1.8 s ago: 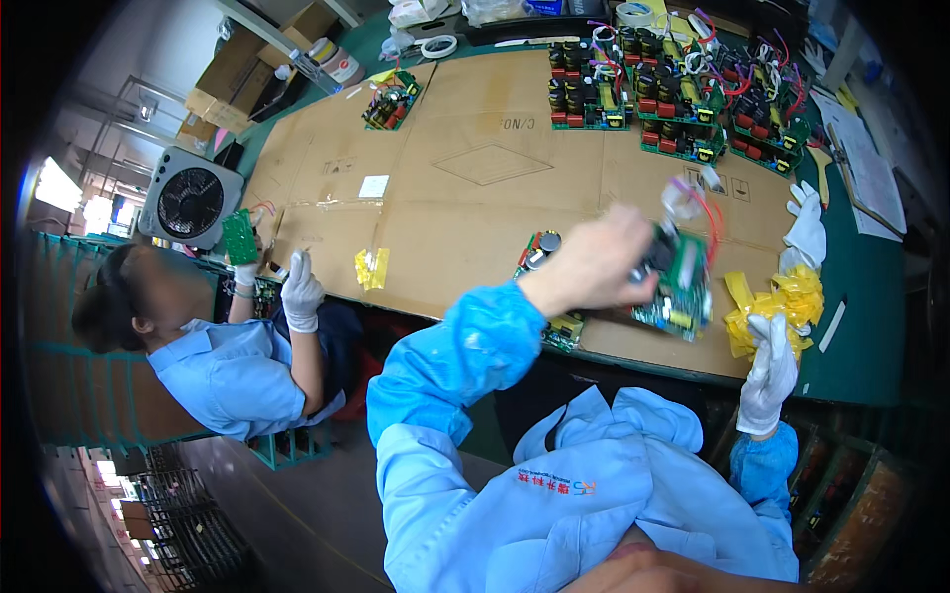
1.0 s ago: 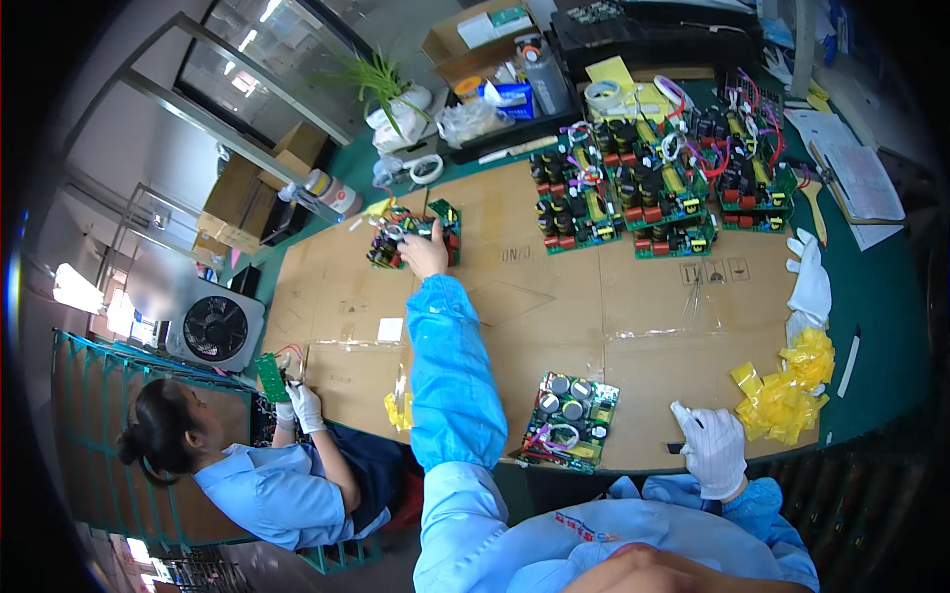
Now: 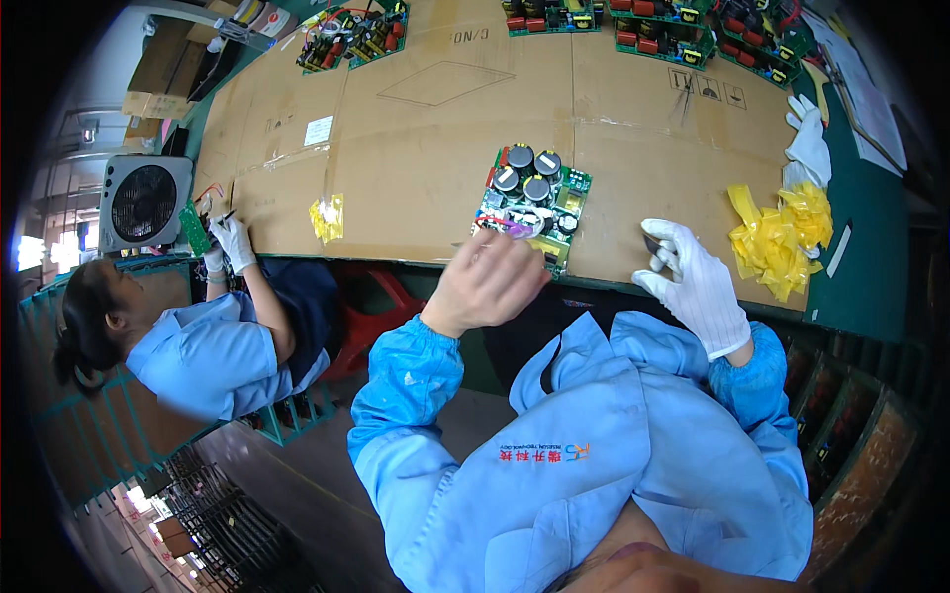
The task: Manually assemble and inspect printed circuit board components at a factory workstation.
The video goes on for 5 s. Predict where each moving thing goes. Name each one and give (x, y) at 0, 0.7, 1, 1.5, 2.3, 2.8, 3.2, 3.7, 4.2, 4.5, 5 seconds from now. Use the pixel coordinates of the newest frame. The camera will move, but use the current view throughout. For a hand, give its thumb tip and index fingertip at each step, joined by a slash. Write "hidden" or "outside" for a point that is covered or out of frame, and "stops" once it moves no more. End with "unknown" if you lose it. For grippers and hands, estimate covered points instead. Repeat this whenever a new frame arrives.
black tweezers: (655, 248) (606, 257) (577, 267) (597, 260) hidden hidden (746, 205) (633, 230) (593, 234) (594, 235) (612, 194)
strip of yellow tape: (546, 248) (546, 248) (546, 248) (562, 239) (562, 241) (553, 241) (700, 156) hidden hidden hidden hidden
left hand: (535, 267)/(540, 246) (534, 270)/(549, 245) (531, 273)/(545, 259) (562, 270)/(568, 257) (558, 276)/(571, 252) (567, 277)/(570, 254) (565, 279)/(575, 256) (544, 222)/(551, 191) (542, 214)/(548, 179) stops
right hand: (644, 276)/(652, 232) (619, 270)/(611, 241) (595, 282)/(585, 251) (613, 274)/(597, 240) (635, 235)/(600, 198) (616, 252)/(579, 231) (752, 220)/(734, 179) (650, 244)/(646, 209) (616, 243)/(583, 217) (627, 240)/(584, 219) (626, 211)/(596, 187)

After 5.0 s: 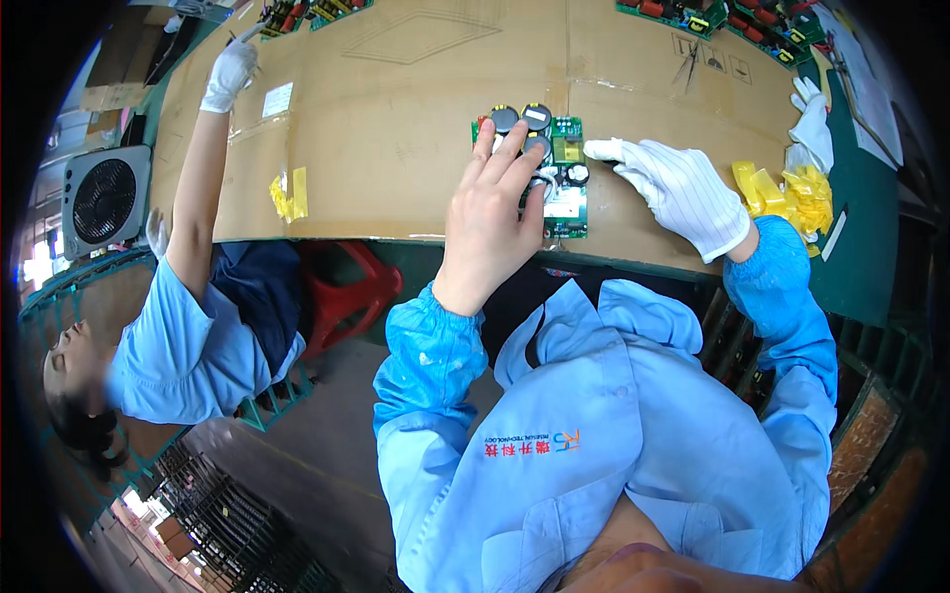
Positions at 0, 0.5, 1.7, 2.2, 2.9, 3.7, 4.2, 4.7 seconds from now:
green circuit board with capacitors and wires: (530, 175) (536, 176) (535, 175) (535, 179) (538, 181) (530, 175) (535, 148) (396, 106)
black tweezers: (610, 163) (597, 159) (663, 112) (578, 150) (588, 125) (737, 193) (692, 201) (640, 198)
left hand: (537, 188)/(541, 150) (560, 144)/(549, 124) (534, 100)/(546, 88) (532, 97)/(549, 85) (536, 97)/(551, 82) (566, 234)/(570, 172) (549, 199)/(540, 140) (320, 92)/(336, 95)
right hand: (625, 181)/(593, 154) (615, 170)/(593, 151) (672, 131)/(649, 105) (598, 160)/(578, 144) (610, 138)/(585, 117) (740, 207)/(744, 157) (689, 214)/(694, 170) (647, 214)/(650, 168)

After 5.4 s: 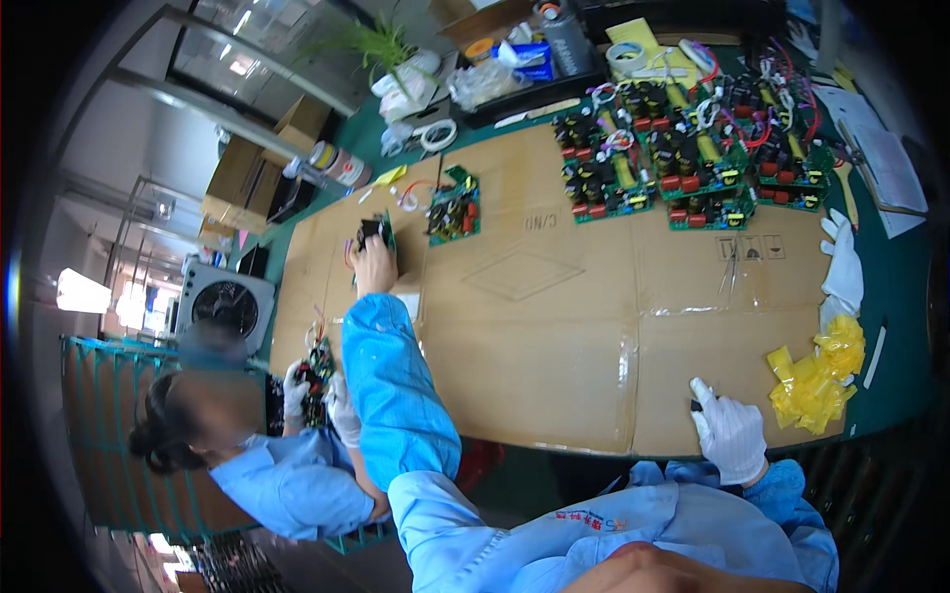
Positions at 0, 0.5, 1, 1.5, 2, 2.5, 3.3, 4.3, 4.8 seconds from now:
green circuit board with capacitors and wires: (592, 136) (596, 137) (574, 217) (607, 381) (642, 397) (636, 416) (618, 313) stops
green circuit board with capacitors and wires: (609, 188) (621, 188) (606, 281) (680, 414) (720, 397) (742, 395) (668, 400) stops
black tweezers: (696, 406) (694, 407) (695, 400) hidden hidden hidden (707, 396) (708, 396) (718, 385)
left hand: (393, 250)/(382, 244) (599, 183)/(587, 165) (579, 279)/(571, 258) (680, 440)/(663, 413) (741, 446)/(744, 407) (740, 403)/(723, 356) (556, 300)/(591, 283) (558, 301)/(592, 285) (562, 300)/(598, 286)
right hand: (697, 418)/(702, 380) (693, 418)/(700, 384) (695, 412)/(703, 377) (755, 379)/(758, 356) (790, 383)/(793, 356) (817, 388)/(823, 360) (712, 409)/(708, 377) (714, 406)/(697, 379) (721, 394)/(705, 375)

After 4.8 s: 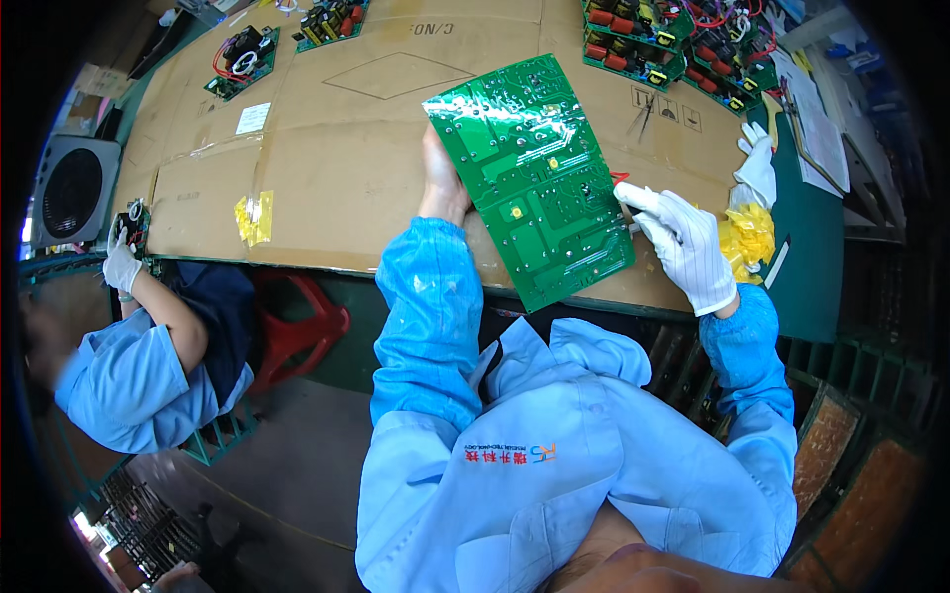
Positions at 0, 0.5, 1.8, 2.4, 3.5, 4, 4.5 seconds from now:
black tweezers: (631, 212) (612, 231) (544, 192) (576, 178) (577, 120) (576, 82) (578, 120)
right hand: (633, 226)/(617, 196) (623, 242)/(601, 212) (558, 202)/(530, 177) (588, 190)/(559, 161) (585, 134)/(562, 107) (584, 98)/(561, 69) (588, 132)/(567, 105)

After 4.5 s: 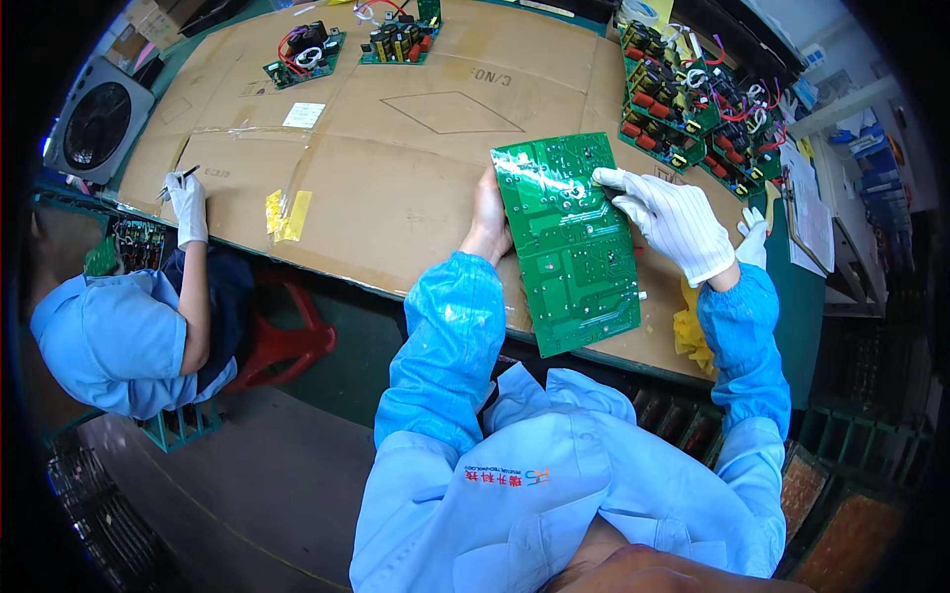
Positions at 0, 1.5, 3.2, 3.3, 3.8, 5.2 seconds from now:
green circuit board with capacitors and wires: (560, 190) (563, 195) (508, 257) (509, 259) (517, 230) (502, 156)
green circuit board with capacitors and wires: (580, 296) (584, 293) (599, 257) (597, 271) (602, 261) (588, 165)
black tweezers: (612, 191) (543, 169) hidden hidden hidden hidden
left hand: (496, 155)/(538, 160) (498, 155)/(541, 156) (631, 281)/(630, 256) (628, 311)/(627, 271) (539, 283)/(544, 257) (505, 100)/(493, 110)
right hand: (618, 203)/(605, 176) (556, 179)/(535, 156) (722, 323)/(743, 288) (703, 325)/(717, 294) (581, 305)/(579, 269) (614, 114)/(600, 124)

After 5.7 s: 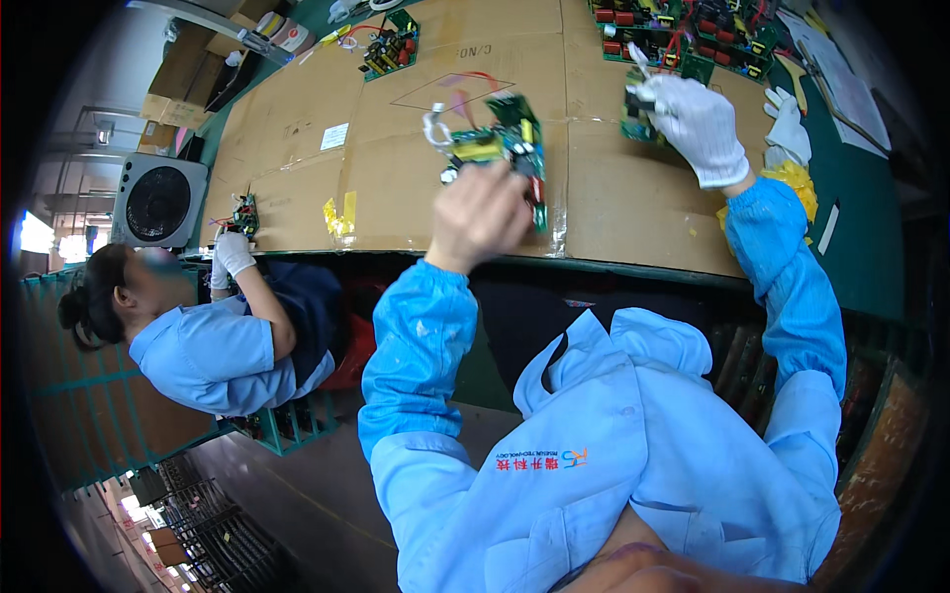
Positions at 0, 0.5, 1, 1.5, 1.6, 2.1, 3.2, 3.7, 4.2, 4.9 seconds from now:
green circuit board with capacitors and wires: (497, 166) (550, 217) (549, 198) (516, 147) (516, 143) (518, 152) (511, 165) (510, 165) (520, 163) (537, 166)
black tweezers: hidden hidden (627, 206) (581, 288) (580, 255) (563, 84) (566, 198) hidden hidden hidden
strip of yellow tape: (478, 150) (478, 150) (478, 150) (478, 150) (478, 150) (478, 150) (528, 165) (524, 164) (512, 158) hidden
left hand: (512, 194)/(515, 178) (561, 270)/(555, 232) (537, 246)/(546, 211) (466, 170)/(495, 148) (481, 184)/(505, 169) (517, 210)/(521, 181) (552, 212)/(548, 193) (547, 216)/(546, 190) (546, 227)/(539, 204) (563, 163)/(550, 119)
right hand: (647, 103)/(646, 87) (629, 176)/(617, 150) (621, 214)/(624, 196) (574, 298)/(570, 288) (591, 265)/(587, 253) (546, 91)/(525, 116) (582, 204)/(564, 185) (583, 198)/(557, 183) (577, 184)/(538, 169) (700, 227)/(696, 186)

